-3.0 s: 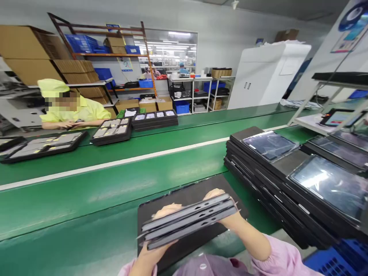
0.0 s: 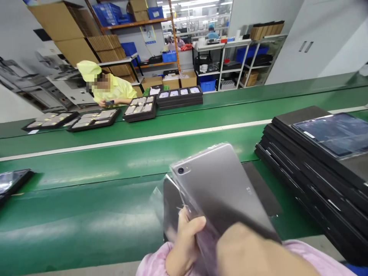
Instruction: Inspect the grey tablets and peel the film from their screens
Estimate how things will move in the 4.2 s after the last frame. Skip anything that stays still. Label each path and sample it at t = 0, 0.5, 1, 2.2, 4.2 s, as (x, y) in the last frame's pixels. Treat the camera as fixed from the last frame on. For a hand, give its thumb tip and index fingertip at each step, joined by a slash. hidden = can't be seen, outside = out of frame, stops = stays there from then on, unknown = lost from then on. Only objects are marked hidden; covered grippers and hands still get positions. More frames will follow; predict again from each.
grey tablet: (224, 201) (219, 209) (258, 182) (257, 188) (257, 188)
grey tablet: hidden hidden (195, 205) (217, 203) hidden
left hand: (206, 220)/(201, 202) (194, 207)/(190, 202) (182, 205)/(177, 201) (200, 219)/(199, 210) (192, 228)/(193, 219)

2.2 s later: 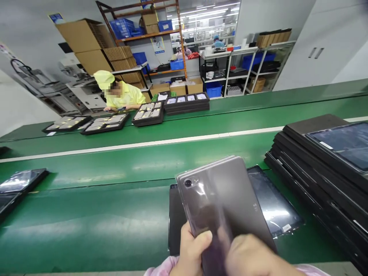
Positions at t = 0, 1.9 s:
left hand: (209, 231)/(207, 221) (200, 239)/(201, 230)
right hand: (255, 257)/(260, 268) (204, 247)/(207, 257)

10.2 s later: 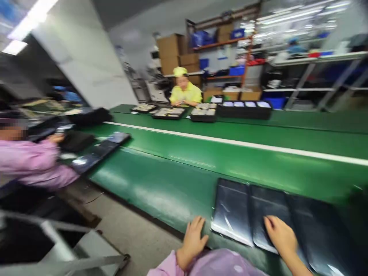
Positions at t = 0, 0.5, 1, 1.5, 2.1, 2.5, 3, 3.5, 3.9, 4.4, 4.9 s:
clear screen film: (233, 211) (233, 211) (232, 213) (231, 237) (230, 211) (238, 190) (235, 203) (239, 197) stops
clear screen film: (272, 219) (272, 219) (272, 219) (272, 219) (272, 219) (272, 219) (272, 219) (272, 219) (275, 215) (259, 195) (283, 239)
left hand: (207, 242)/(207, 223) (221, 232)/(226, 227) (217, 213)/(216, 207) (219, 212)/(217, 208) (226, 190)/(221, 189) (226, 190)/(221, 191) (250, 194)/(250, 186) (271, 232)/(267, 222) (271, 231)/(270, 231) (247, 201)/(247, 208) (267, 244)/(269, 241)

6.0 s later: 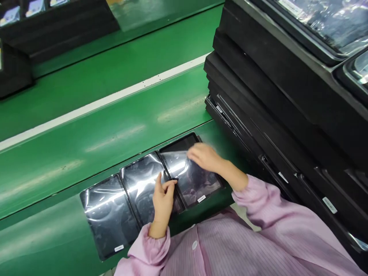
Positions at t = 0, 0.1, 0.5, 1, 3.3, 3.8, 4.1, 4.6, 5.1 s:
grey tablet: (191, 170) (191, 170) (191, 170) (191, 170) hidden hidden hidden outside outside
grey tablet: (151, 192) (151, 192) (151, 192) (151, 192) hidden hidden hidden (90, 272) (89, 269)
grey tablet: (110, 216) (110, 216) (110, 216) (110, 216) hidden hidden hidden (139, 205) (141, 213)
clear screen film: (191, 175) (191, 189) (189, 175) (182, 154) hidden hidden hidden hidden hidden
left hand: (172, 183)/(166, 172) (174, 186)/(171, 181) (169, 178)/(165, 167) (163, 174)/(174, 165) unknown
right hand: (189, 158)/(189, 162) (201, 196)/(199, 200) (212, 185)/(203, 175) (195, 146)/(190, 141) unknown

